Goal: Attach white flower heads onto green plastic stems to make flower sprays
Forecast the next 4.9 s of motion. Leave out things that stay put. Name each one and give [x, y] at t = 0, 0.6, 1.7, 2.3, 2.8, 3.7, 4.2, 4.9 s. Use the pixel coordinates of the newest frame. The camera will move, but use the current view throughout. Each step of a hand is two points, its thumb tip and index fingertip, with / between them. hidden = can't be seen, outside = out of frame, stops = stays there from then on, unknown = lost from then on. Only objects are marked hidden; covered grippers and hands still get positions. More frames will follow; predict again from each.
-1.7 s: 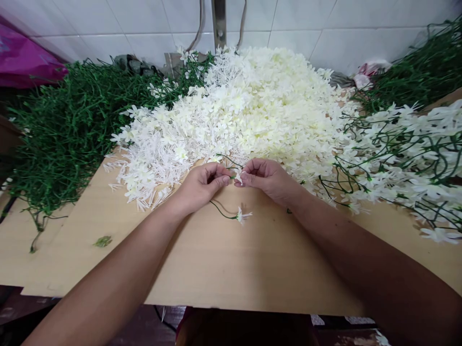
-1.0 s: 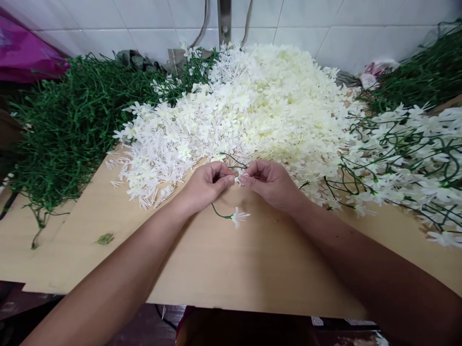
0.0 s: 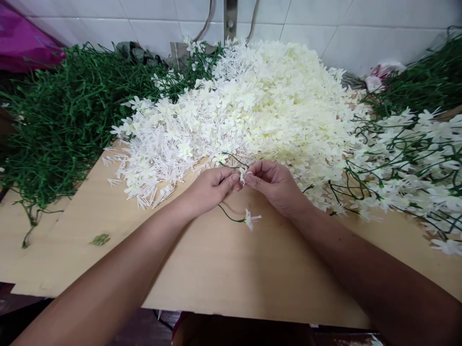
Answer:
green stem with white blossom: [226, 212] [219, 215] [223, 218] [225, 215] [220, 215] [223, 216] [224, 219] [225, 222]
white flower head: [243, 176] [245, 179] [247, 183] [245, 179] [244, 177] [246, 184] stops
left hand: [241, 175]/[239, 191] [242, 182]/[235, 194] [244, 185]/[235, 195] [244, 178]/[237, 191] [242, 178]/[234, 191] [248, 183]/[236, 197] [248, 184]/[235, 198] [247, 188]/[233, 199]
right hand: [241, 177]/[248, 178] [242, 184]/[252, 181] [244, 185]/[253, 182] [240, 182]/[249, 179] [248, 179]/[247, 174] [242, 193]/[251, 183] [244, 193]/[254, 183] [243, 193]/[252, 187]

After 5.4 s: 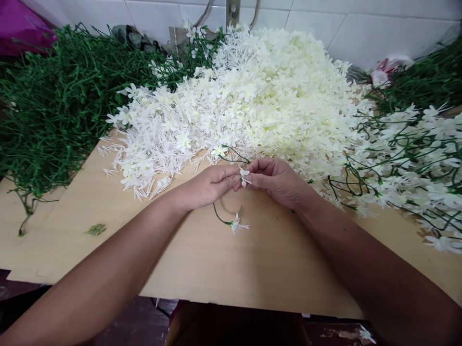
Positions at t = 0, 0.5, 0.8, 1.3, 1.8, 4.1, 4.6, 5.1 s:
forked green plastic stem: [235, 152] [235, 152] [235, 152] [235, 152] [235, 152] [235, 152] [230, 150] [231, 161]
left hand: [244, 178]/[235, 191] [242, 180]/[232, 192] [240, 181]/[231, 192] [246, 175]/[235, 187] [245, 176]/[235, 189] [248, 169]/[241, 187] [238, 166]/[235, 180] [239, 158]/[236, 163]
right hand: [243, 183]/[248, 177] [239, 187]/[249, 178] [240, 187]/[248, 181] [248, 171]/[251, 176] [247, 173]/[248, 176] [372, 125]/[360, 124] [240, 154]/[239, 153] [239, 177]/[242, 183]

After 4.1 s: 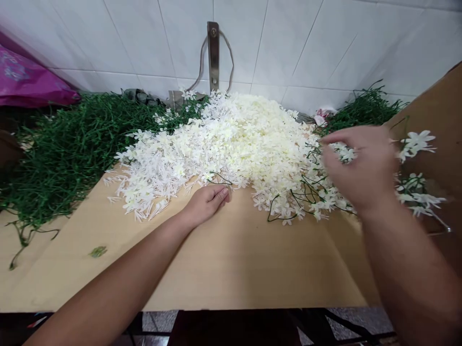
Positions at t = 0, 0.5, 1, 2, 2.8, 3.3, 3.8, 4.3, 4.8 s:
forked green plastic stem: [222, 179] [217, 176] [216, 184] [224, 228] [224, 228] [224, 228] [224, 228] [224, 228] [223, 219]
white flower head: hidden hidden hidden [230, 175] [222, 185] [218, 184] [218, 185] [232, 192] [240, 197]
left hand: [230, 189]/[227, 204] [223, 187]/[221, 199] [223, 181]/[221, 185] [216, 194]/[217, 189] [222, 182]/[217, 181] [222, 186]/[217, 181] [223, 185]/[216, 184] [232, 208]/[229, 206] [225, 208]/[227, 210]
right hand: [300, 156]/[295, 155] [225, 178]/[225, 177] [224, 196]/[227, 200] [233, 176]/[229, 177] [226, 185]/[226, 189] [223, 185]/[224, 189] [220, 186]/[222, 183] [232, 190]/[238, 193] [238, 198]/[244, 198]

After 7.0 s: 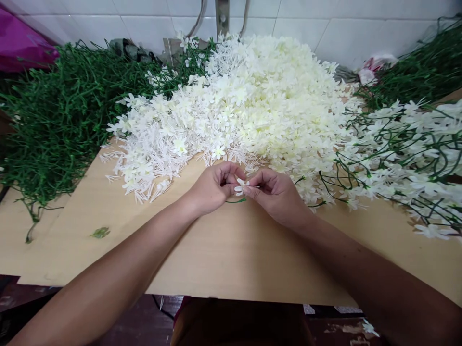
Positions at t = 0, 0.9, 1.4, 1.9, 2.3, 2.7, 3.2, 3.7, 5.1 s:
forked green plastic stem: [234, 199] [237, 193] [238, 196] [236, 196] [236, 200] [237, 203] [236, 205] [236, 201] [232, 218]
white flower head: [241, 186] [246, 183] [251, 179] [251, 182] [252, 187] [252, 193] [252, 194] [250, 190] [256, 212]
left hand: [245, 191]/[243, 181] [253, 187]/[246, 179] [248, 182]/[245, 196] [248, 185]/[245, 198] [250, 192]/[243, 202] [252, 194]/[242, 205] [253, 193]/[240, 207] [252, 187]/[237, 201] [239, 209]/[237, 211]
right hand: [241, 189]/[251, 191] [243, 187]/[254, 185] [251, 184]/[255, 182] [250, 186]/[255, 185] [251, 190]/[256, 190] [249, 200]/[257, 192] [245, 199]/[256, 195] [243, 195]/[254, 191] [252, 151]/[248, 150]

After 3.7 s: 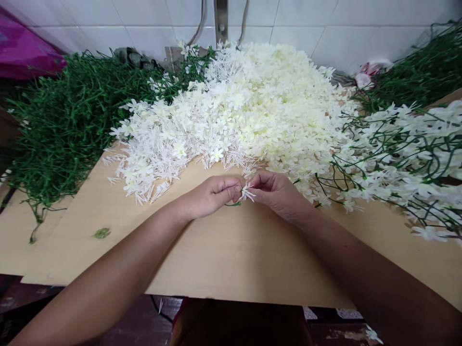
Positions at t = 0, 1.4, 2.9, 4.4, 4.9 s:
forked green plastic stem: [232, 203] [229, 220] [229, 215] stops
white flower head: [246, 192] [253, 214] [250, 211] stops
white flower head: hidden [250, 149] [260, 147] [228, 166] [233, 162]
left hand: [248, 189]/[234, 203] [236, 211]/[234, 213] [207, 157]/[210, 147] [230, 162]/[223, 157] [230, 163]/[228, 160]
right hand: [239, 197]/[251, 192] [249, 154]/[245, 152] [255, 154]/[257, 147] [229, 163]/[232, 164] [231, 164]/[236, 171]

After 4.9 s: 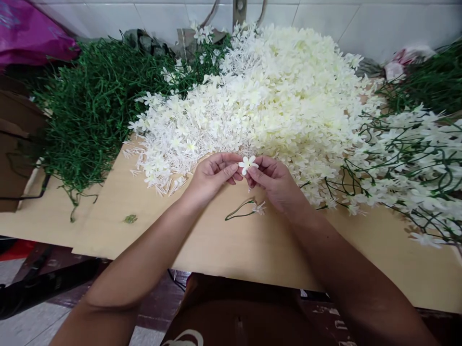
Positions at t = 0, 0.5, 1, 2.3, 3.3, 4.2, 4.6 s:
left hand: [245, 166]/[242, 161] [247, 171]/[241, 171] stops

